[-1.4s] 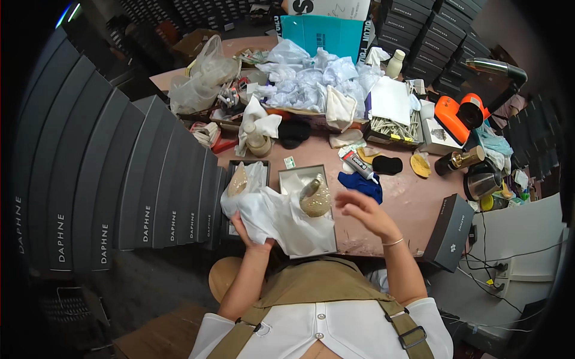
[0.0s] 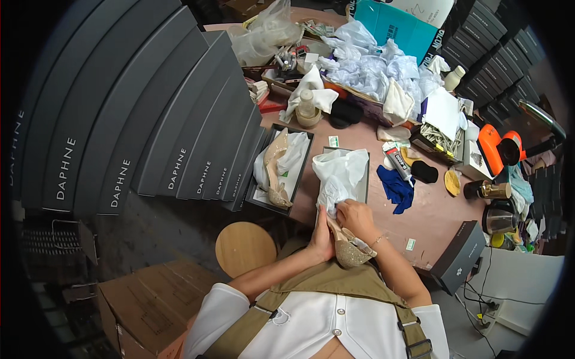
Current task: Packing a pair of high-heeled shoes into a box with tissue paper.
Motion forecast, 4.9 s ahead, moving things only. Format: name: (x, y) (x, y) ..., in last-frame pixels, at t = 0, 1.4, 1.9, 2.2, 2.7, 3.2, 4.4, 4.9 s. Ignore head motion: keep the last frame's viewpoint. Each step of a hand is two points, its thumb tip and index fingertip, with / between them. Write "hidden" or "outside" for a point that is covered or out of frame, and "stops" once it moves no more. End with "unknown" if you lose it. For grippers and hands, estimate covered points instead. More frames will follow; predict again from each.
glittery beige high-heeled shoe: (346, 242) (312, 210) (335, 233) (337, 250) (330, 217) (336, 189) (365, 218) (368, 214)
glittery beige high-heeled shoe: (274, 171) (274, 171) (274, 171) (274, 171) (274, 171) (273, 169) (314, 207) (309, 203)
translucent white wrapping sheet: (334, 196) (344, 176) (348, 173) stops
left hand: (321, 205)/(344, 203) (293, 193)/(325, 199) (310, 197)/(331, 194) (312, 177)/(333, 180) (307, 173)/(330, 174) (268, 175)/(261, 173) (300, 221)/(300, 208) (295, 219)/(291, 205)
right hand: (340, 211)/(342, 211) (341, 195)/(341, 195) (310, 189)/(319, 196) (310, 202)/(317, 194) (348, 230)/(345, 220) (334, 204)/(341, 196) (371, 235)/(377, 218) (374, 234)/(379, 219)

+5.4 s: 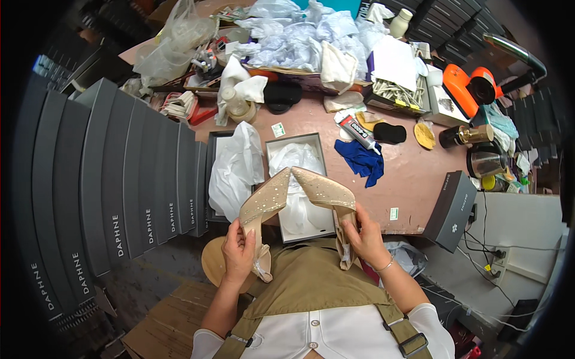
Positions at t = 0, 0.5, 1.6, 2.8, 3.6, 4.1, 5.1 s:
glittery beige high-heeled shoe: (334, 201) (333, 213) (341, 208) (345, 180) stops
glittery beige high-heeled shoe: (259, 211) (274, 216) (285, 219) (197, 191) stops
translucent white wrapping sheet: (296, 159) (296, 159) (296, 159) (305, 175) (271, 182) (260, 213) (265, 193)
translucent white wrapping sheet: hidden hidden hidden hidden hidden (349, 175) (302, 169)
left hand: (252, 231)/(242, 217) (271, 226)/(286, 229) (285, 214)/(307, 204) (276, 185)/(274, 170) (280, 192)/(268, 175) (198, 206)/(202, 200) (195, 170)/(199, 161)
right hand: (346, 223)/(351, 201) (341, 222)/(327, 229) (336, 203)/(327, 208) (338, 176)/(334, 169) (289, 200)/(298, 199) (364, 141)/(358, 141) (344, 208)/(345, 207)

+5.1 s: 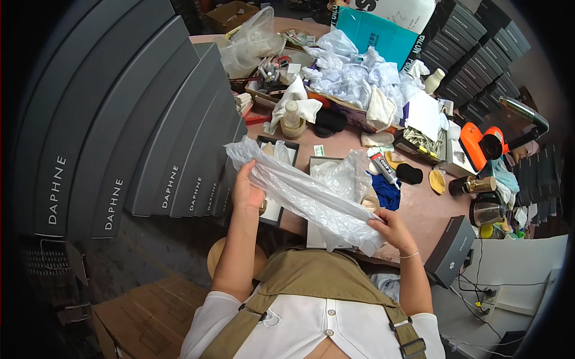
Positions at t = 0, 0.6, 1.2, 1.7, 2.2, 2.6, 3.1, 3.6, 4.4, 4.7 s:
glittery beige high-heeled shoe: (270, 169) (270, 169) (270, 169) (270, 169) (261, 177) (304, 241) (342, 246) (348, 246) (350, 245) (338, 244)
translucent white wrapping sheet: (305, 197) (313, 212) (307, 228) (297, 220) (326, 186) (304, 190) (319, 209) (330, 209) (341, 209) (330, 208)
left hand: (251, 159)/(254, 153) (253, 183)/(250, 179) (258, 196)/(259, 197) (259, 192)/(260, 192) (259, 190)/(259, 186) (286, 223)/(306, 225) (328, 241)/(334, 236) (328, 240)/(335, 229) (337, 241)/(344, 225) (325, 239)/(329, 232)
right hand: (369, 224)/(369, 223) (359, 213)/(361, 197) (351, 226)/(352, 221) (322, 220)/(323, 210) (344, 196)/(348, 194) (321, 216)/(322, 208) (369, 239)/(365, 233) (364, 236)/(360, 231) (370, 235)/(363, 230) (370, 226)/(365, 224)

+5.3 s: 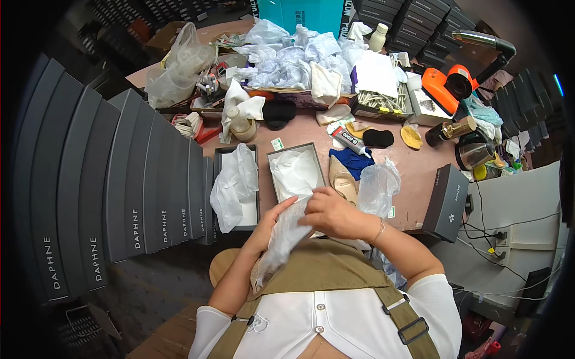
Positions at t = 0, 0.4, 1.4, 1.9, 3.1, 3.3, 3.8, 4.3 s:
glittery beige high-heeled shoe: (274, 251) (272, 261) (288, 215) (296, 232) (290, 215) (292, 215) (277, 252) (244, 225)
translucent white wrapping sheet: (289, 229) (306, 222) (285, 183) (289, 196) (283, 179) (284, 176) (298, 229) (252, 195)
translucent white wrapping sheet: (378, 188) (378, 188) (378, 188) (378, 188) (378, 188) (378, 188) (378, 188) (377, 230)
left hand: (297, 223)/(298, 197) (290, 237)/(296, 213) (271, 199)/(260, 178) (279, 201)/(266, 172) (278, 195)/(268, 175) (281, 192)/(272, 168) (294, 236)/(298, 213) (251, 204)/(252, 182)
right hand: (314, 225)/(305, 222) (311, 246)/(313, 243) (283, 177)/(285, 176) (300, 225)/(293, 203) (297, 195)/(293, 169) (295, 194)/(294, 168) (309, 212)/(308, 210) (394, 225)/(393, 208)

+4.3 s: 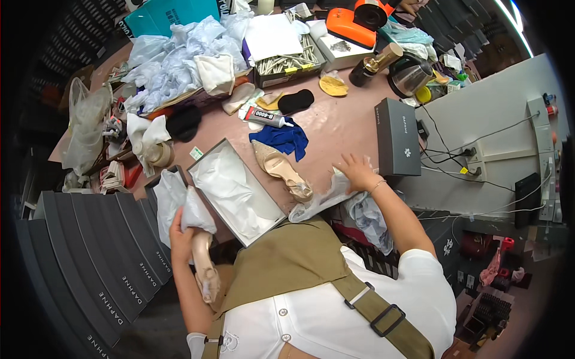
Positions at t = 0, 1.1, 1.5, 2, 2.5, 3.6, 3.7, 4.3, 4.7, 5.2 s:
glittery beige high-heeled shoe: (281, 171) (281, 171) (281, 171) (281, 171) (281, 171) (281, 171) (281, 171) (281, 171) (281, 171) (281, 183)
glittery beige high-heeled shoe: (201, 247) (170, 225) stops
translucent white wrapping sheet: (197, 213) (165, 195) stops
translucent white wrapping sheet: (331, 196) (255, 220) (242, 214) (247, 225) (250, 223) (219, 243) (215, 248) (205, 274) (323, 163) (350, 109)
left hand: (195, 227)/(186, 205) (214, 216)/(209, 211) (211, 229)/(206, 227) (218, 240)/(222, 233) (223, 235)/(225, 232) (201, 246)/(202, 231) (200, 247)/(201, 231) (184, 245)/(191, 226) (276, 199)/(270, 189) (285, 193)/(289, 185)
right hand: (347, 183)/(339, 167) (316, 170)/(315, 162) (294, 156)/(294, 154) (302, 153)/(300, 151) (311, 173)/(306, 168) (298, 176)/(287, 166) (280, 183)/(268, 169) (284, 221)/(259, 178) (342, 159)/(341, 158) (351, 137)/(342, 130)

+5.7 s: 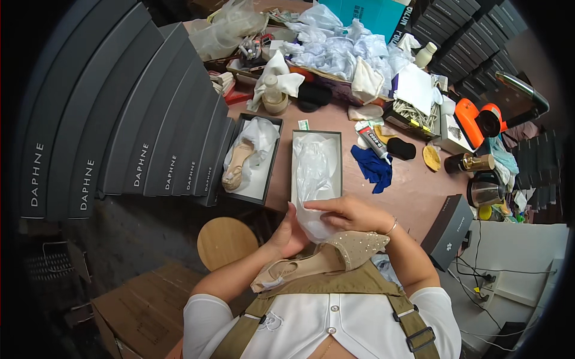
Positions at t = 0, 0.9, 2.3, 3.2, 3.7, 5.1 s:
glittery beige high-heeled shoe: (322, 260) (336, 245) (316, 242) (284, 250) (292, 208) (296, 251)
translucent white wrapping sheet: (316, 193) (339, 204) (326, 226) (341, 214) (324, 178) (279, 233)
left hand: (292, 205)/(319, 205) (331, 238)/(341, 222) (317, 229)/(322, 202) (316, 216)/(320, 200) (300, 176)/(294, 156) (279, 235)/(260, 211)
right hand: (326, 220)/(307, 206) (370, 222)/(364, 215) (364, 210)/(362, 206) (324, 248)/(325, 239) (348, 162)/(348, 163) (297, 250)/(285, 241)

